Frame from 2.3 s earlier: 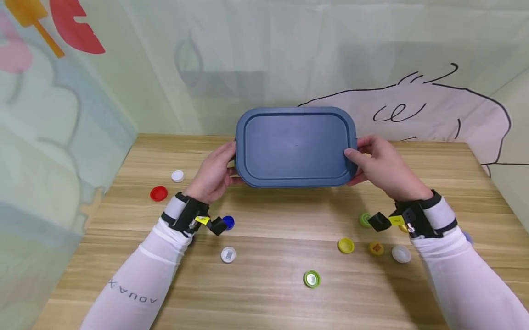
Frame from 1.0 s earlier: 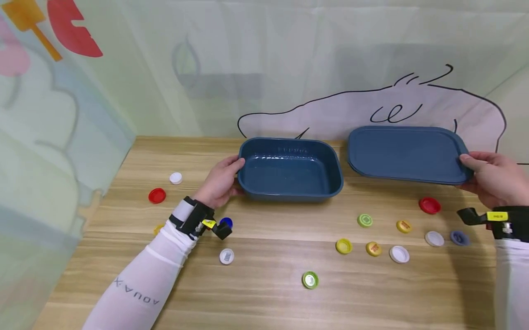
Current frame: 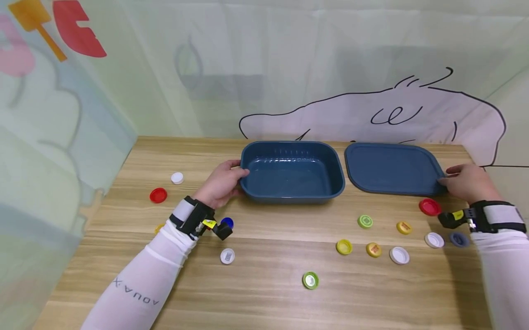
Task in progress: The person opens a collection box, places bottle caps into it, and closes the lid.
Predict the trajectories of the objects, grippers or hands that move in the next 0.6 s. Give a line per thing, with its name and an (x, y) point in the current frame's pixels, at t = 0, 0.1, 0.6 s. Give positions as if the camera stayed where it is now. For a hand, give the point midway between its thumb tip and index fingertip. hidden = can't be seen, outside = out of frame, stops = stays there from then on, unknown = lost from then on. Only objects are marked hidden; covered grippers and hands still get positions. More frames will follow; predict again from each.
right hand: (449, 175) (451, 175) (431, 160)

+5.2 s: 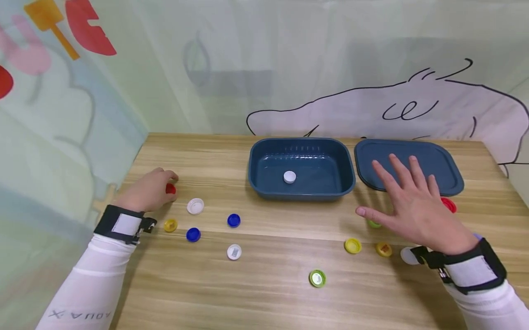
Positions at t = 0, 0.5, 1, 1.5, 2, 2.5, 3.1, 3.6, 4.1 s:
red bottle cap: (170, 189) (180, 175) (240, 147) (281, 158) (281, 166) stops
pinkish-red bottle cap: (448, 205) (448, 205) (448, 205) (448, 205) (448, 205) (448, 205) (448, 205) (444, 204) (410, 170)
left hand: (184, 188) (192, 176) (252, 150) (288, 158) (290, 156) (254, 151) (222, 169) unknown

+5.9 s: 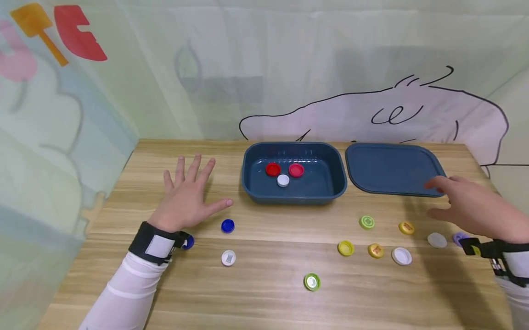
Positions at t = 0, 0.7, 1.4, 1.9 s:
light blue printed bottle cap: (461, 239) (456, 236) (403, 179) (329, 163)
right hand: (429, 201) (454, 237) (397, 183) (330, 166)

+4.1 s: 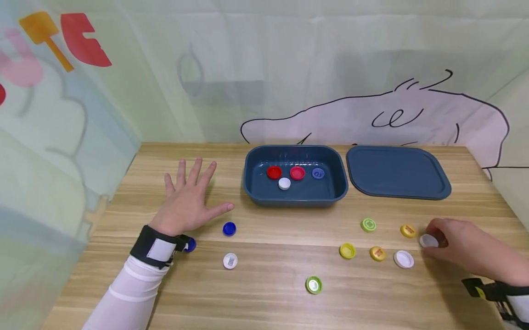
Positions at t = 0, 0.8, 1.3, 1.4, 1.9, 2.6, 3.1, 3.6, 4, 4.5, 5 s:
white bottle cap: (428, 241) (349, 178) (319, 181) (316, 187) stops
wide white bottle cap: hidden hidden hidden hidden hidden (192, 215) (192, 215) (190, 214) (194, 207) (234, 174) (262, 178)
right hand: (430, 243) (355, 184) (323, 181) (324, 181) (345, 178) (389, 190) (390, 195) unknown

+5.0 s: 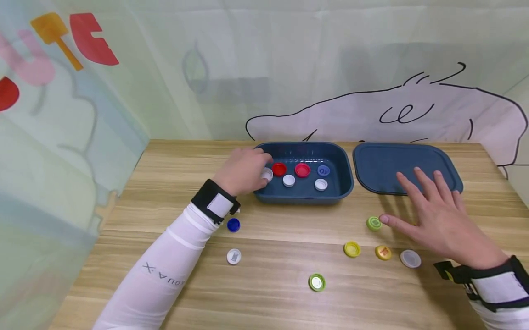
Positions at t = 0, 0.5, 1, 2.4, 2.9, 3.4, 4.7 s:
golden yellow bottle cap: hidden hidden hidden (260, 174) (302, 180) stops
left hand: (275, 172) (250, 163) (206, 211) (272, 180) (312, 183) (297, 167) (220, 185)
right hand: (395, 196) (396, 196) (395, 196) (396, 196) (396, 196) (398, 197) (410, 231)

